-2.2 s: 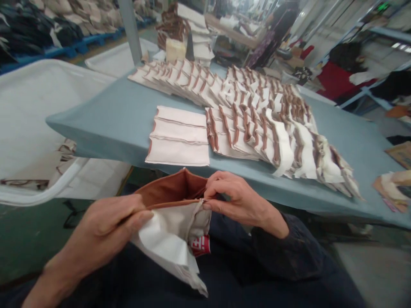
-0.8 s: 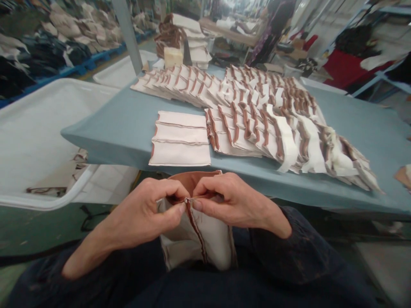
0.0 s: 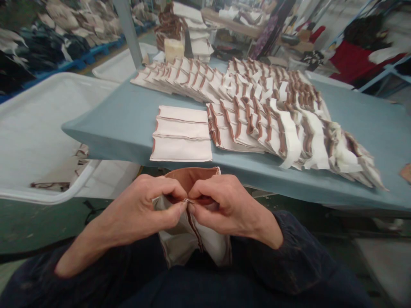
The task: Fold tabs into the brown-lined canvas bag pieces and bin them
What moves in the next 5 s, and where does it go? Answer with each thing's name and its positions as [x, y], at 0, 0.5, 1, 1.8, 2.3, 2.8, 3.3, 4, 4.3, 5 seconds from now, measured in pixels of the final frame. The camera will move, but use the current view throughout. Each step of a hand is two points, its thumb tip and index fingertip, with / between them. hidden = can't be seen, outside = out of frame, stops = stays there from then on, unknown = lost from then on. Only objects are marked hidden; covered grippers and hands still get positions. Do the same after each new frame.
brown-lined cream canvas bag piece: [190, 222] [189, 224] [187, 225] [184, 222] [182, 226] [182, 230] [182, 236] [176, 236] [187, 239] [192, 232]
left hand: [179, 200]/[181, 213] [175, 200]/[184, 209] [172, 203]/[181, 210] [169, 199]/[179, 205] [170, 201]/[172, 213] [171, 207]/[172, 218] [174, 223]/[164, 229] [162, 216]/[162, 229] [169, 204]/[175, 215] [170, 204]/[180, 212]
right hand: [191, 205]/[198, 211] [186, 204]/[195, 208] [182, 208]/[194, 210] [187, 200]/[190, 207] [183, 208]/[187, 212] [176, 215]/[191, 216] [177, 226]/[188, 225] [178, 217]/[190, 222] [189, 220]/[204, 222] [186, 211]/[195, 216]

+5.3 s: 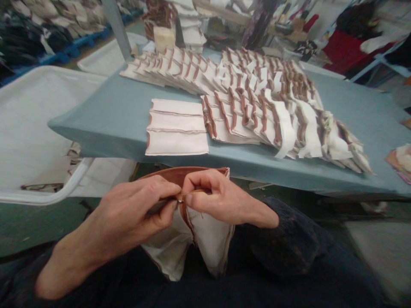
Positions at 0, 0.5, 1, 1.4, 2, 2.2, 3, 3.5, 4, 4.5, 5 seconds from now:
brown-lined cream canvas bag piece: [186, 224] [179, 228] [181, 226] [181, 229] [183, 232] [181, 234] [188, 223] [192, 218] [183, 215] [212, 216] [210, 221]
left hand: [166, 195]/[180, 200] [168, 203]/[170, 214] [168, 205]/[162, 222] [185, 210]/[166, 230] [187, 212]/[175, 232] [177, 214]/[166, 229] [182, 211]/[161, 227] [213, 231]/[159, 257] [135, 193]/[137, 213] [188, 186]/[191, 181] [183, 185]/[189, 195]
right hand: [185, 207]/[190, 209] [183, 209]/[187, 216] [182, 205]/[184, 215] [175, 225]/[194, 227] [191, 214]/[194, 218] [184, 226]/[195, 220] [201, 216]/[201, 229] [169, 257]/[189, 212] [209, 180]/[212, 186] [195, 184]/[208, 192] [191, 190]/[204, 193]

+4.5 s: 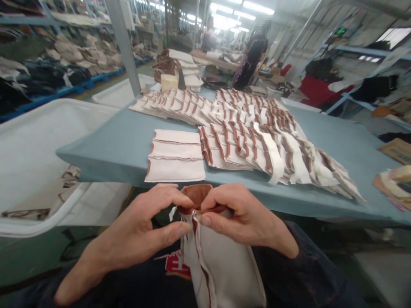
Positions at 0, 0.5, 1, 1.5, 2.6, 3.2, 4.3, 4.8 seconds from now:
brown-lined cream canvas bag piece: [209, 252] [207, 257] [203, 257] [197, 255] [191, 262] stops
left hand: [186, 219]/[189, 214] [181, 218]/[187, 227] [177, 211]/[182, 221] [179, 225]/[173, 237] [176, 227]/[174, 241] [173, 230]/[172, 241] [169, 230]/[170, 244] [175, 233]/[178, 249]
right hand: [193, 218]/[205, 226] [190, 224]/[201, 225] [189, 217]/[198, 222] [182, 231]/[189, 225] [188, 227]/[188, 233] [185, 229]/[183, 232] [178, 222]/[180, 227] [190, 225]/[187, 236]

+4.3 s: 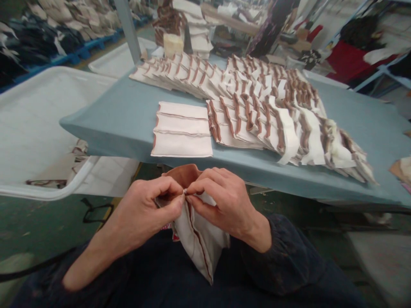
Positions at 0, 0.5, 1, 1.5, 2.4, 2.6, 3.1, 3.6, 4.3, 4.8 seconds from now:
brown-lined cream canvas bag piece: [195, 224] [198, 226] [197, 221] [199, 218] [197, 219] [197, 219] [203, 221] [203, 222] [194, 222] [195, 222]
left hand: [178, 197]/[178, 210] [184, 199]/[187, 214] [191, 191]/[189, 201] [189, 191]/[191, 204] [190, 191]/[192, 201] [192, 192]/[193, 207] [184, 191]/[183, 205] [183, 187]/[177, 203] [187, 197]/[183, 210] [184, 197]/[190, 207]
right hand: [187, 190]/[188, 196] [199, 193]/[195, 203] [191, 193]/[196, 197] [196, 195]/[199, 198] [192, 191]/[200, 193] [195, 191]/[199, 190] [199, 193]/[199, 199] [195, 194]/[196, 200] [196, 198]/[198, 198] [194, 195]/[197, 198]

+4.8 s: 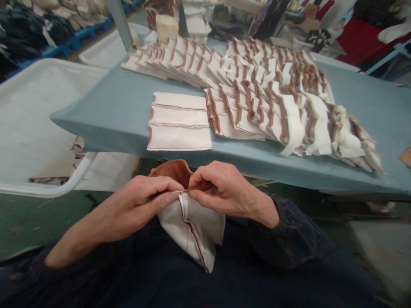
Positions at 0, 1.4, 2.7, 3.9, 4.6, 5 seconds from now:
brown-lined cream canvas bag piece: [191, 218] [186, 220] [184, 221] [181, 224] [178, 222] [177, 222]
left hand: [180, 193]/[186, 203] [174, 195]/[172, 206] [175, 196]/[174, 207] [178, 212]/[164, 221] [173, 204]/[173, 213] [171, 201]/[166, 211]
right hand: [190, 190]/[193, 193] [181, 195]/[184, 197] [183, 195]/[183, 194] [187, 193]/[189, 205] [180, 199]/[183, 204] [178, 198]/[181, 205]

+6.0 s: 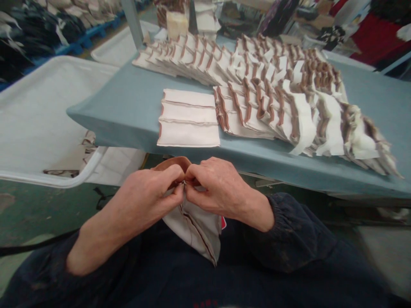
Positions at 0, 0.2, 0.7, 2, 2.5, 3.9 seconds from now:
brown-lined cream canvas bag piece: [191, 214] [191, 215] [199, 213] [205, 211] stops
left hand: [178, 185]/[175, 193] [175, 186]/[171, 196] [180, 183]/[181, 190] [182, 187]/[190, 186] [191, 186]/[186, 200] [208, 187]/[182, 204]
right hand: [187, 184]/[190, 186] [185, 189]/[183, 186] [190, 186]/[203, 187] [202, 191]/[204, 194] [193, 196]/[205, 194] [189, 172]/[202, 186]

